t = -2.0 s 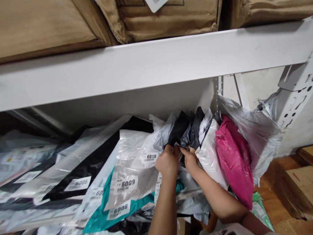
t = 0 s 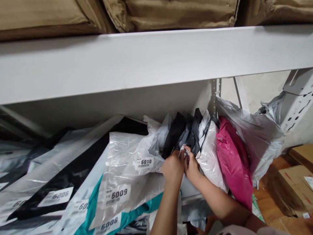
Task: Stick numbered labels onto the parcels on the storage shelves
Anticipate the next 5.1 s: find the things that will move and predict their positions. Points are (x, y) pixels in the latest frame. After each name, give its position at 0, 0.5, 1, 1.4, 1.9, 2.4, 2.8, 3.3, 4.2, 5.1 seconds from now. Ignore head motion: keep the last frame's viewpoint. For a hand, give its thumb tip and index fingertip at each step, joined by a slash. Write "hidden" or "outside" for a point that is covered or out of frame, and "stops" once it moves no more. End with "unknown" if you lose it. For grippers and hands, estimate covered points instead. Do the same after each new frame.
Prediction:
strip of numbered labels: (182, 154) (176, 182) (154, 192) (188, 166) (187, 171) (188, 178) (183, 188) (191, 184) (199, 168) (183, 179)
black plastic parcel: (195, 131) (195, 131) (206, 128) (217, 125) (217, 125) (215, 125) (211, 127) (192, 136) (202, 130) (188, 133)
white label 6013: hidden (179, 157) (187, 148) (186, 151) (184, 152) (186, 151) (186, 151) (186, 151) (186, 151) hidden
white label 6014: hidden hidden hidden (195, 158) (193, 162) (194, 165) (190, 171) (197, 169) (202, 161) (183, 152)
white label 6015: hidden hidden hidden (188, 166) (186, 171) (188, 175) (184, 182) hidden hidden (183, 160)
left hand: (181, 152)/(180, 157) (177, 166)/(174, 172) (187, 157)/(189, 153) (185, 156)/(185, 152) (183, 162)/(183, 156) (186, 170)/(185, 166) (182, 180)/(179, 178) (187, 172)/(186, 171) (201, 165)/(204, 166) (181, 154)/(181, 154)

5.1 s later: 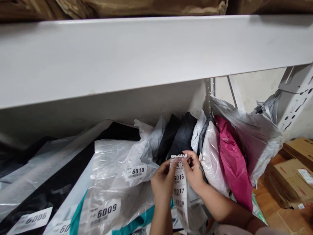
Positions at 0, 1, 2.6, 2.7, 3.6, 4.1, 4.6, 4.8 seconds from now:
strip of numbered labels: (179, 186) (179, 188) (184, 183) (193, 181) (194, 191) (193, 198) (186, 198) (184, 190)
white label 6015: (179, 166) (178, 172) (187, 161) (197, 155) hidden hidden hidden (194, 150)
white label 6017: (179, 192) (179, 199) (182, 191) (192, 181) hidden hidden hidden (184, 181)
white label 6018: (180, 204) (180, 210) hidden (192, 193) hidden hidden (186, 194) (182, 199)
white label 6001: hidden hidden hidden hidden (194, 192) (192, 196) (183, 211) (180, 213)
left hand: (176, 160)/(177, 159) (175, 161)/(172, 157) (184, 155)/(185, 156) (191, 149)/(192, 149) (193, 144)/(192, 149) (191, 151)/(192, 155) (184, 164)/(182, 170) (182, 163)/(179, 169)

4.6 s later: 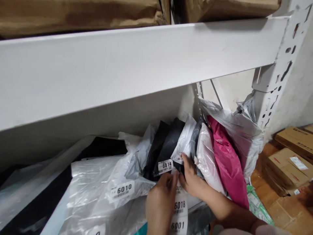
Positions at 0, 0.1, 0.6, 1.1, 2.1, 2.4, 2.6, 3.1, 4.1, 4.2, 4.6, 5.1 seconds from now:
strip of numbered labels: (179, 210) (175, 203) (179, 218) (199, 205) (193, 210) (196, 215) (198, 221) (191, 214) outside outside (201, 225) (201, 232)
thin gray plastic parcel: (195, 139) (195, 139) (195, 139) (193, 149) stops
pale pink-white plastic parcel: (208, 159) (208, 159) (209, 149) (210, 155) (204, 160) (206, 164) (205, 164) (206, 164) (208, 164) (208, 164) (211, 164) (211, 164)
white label 6017: hidden (175, 193) (181, 210) hidden hidden hidden hidden hidden (194, 185) (193, 182) hidden hidden
white label 6018: (179, 206) (174, 214) (180, 229) hidden hidden hidden hidden hidden hidden outside hidden hidden
white label 6001: (178, 226) (172, 231) outside (200, 213) hidden hidden hidden hidden hidden outside hidden hidden
left hand: (175, 174)/(175, 181) (171, 175)/(170, 181) (179, 199)/(180, 203) (186, 179)/(188, 172) (185, 175)/(186, 176) (186, 178)/(188, 173) (185, 174)/(186, 176) (191, 195)/(187, 205) unknown
right hand: (182, 176)/(180, 157) (185, 187)/(174, 175) (208, 184)/(205, 175) (203, 187)/(187, 176) (193, 190)/(184, 171) (195, 189)/(187, 170) (193, 191)/(185, 171) unknown

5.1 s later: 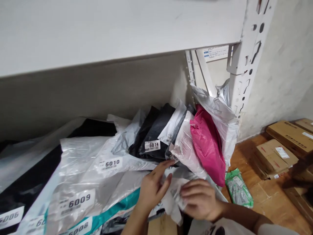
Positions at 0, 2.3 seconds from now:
strip of numbered labels: (174, 199) (190, 180)
left hand: (169, 171)/(175, 161) (189, 181)/(187, 174)
right hand: (179, 206)/(176, 201) (204, 171)/(205, 178)

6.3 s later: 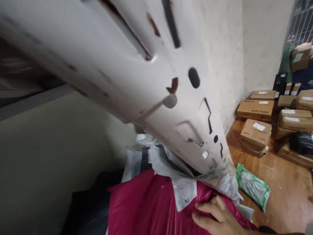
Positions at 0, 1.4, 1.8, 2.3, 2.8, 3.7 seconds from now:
magenta plastic parcel: (159, 209) outside outside (186, 198) (208, 207) (208, 207)
right hand: outside/(186, 218) outside outside outside outside outside

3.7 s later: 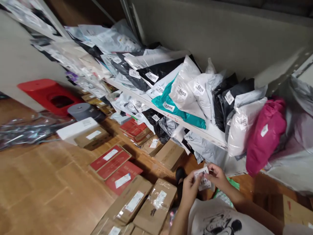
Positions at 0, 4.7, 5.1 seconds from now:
strip of numbered labels: (202, 179) hidden (181, 141)
white label 6001: (201, 172) (163, 124) (163, 124)
left hand: (199, 172)/(204, 174) (187, 133)/(189, 130) (181, 135)/(182, 136)

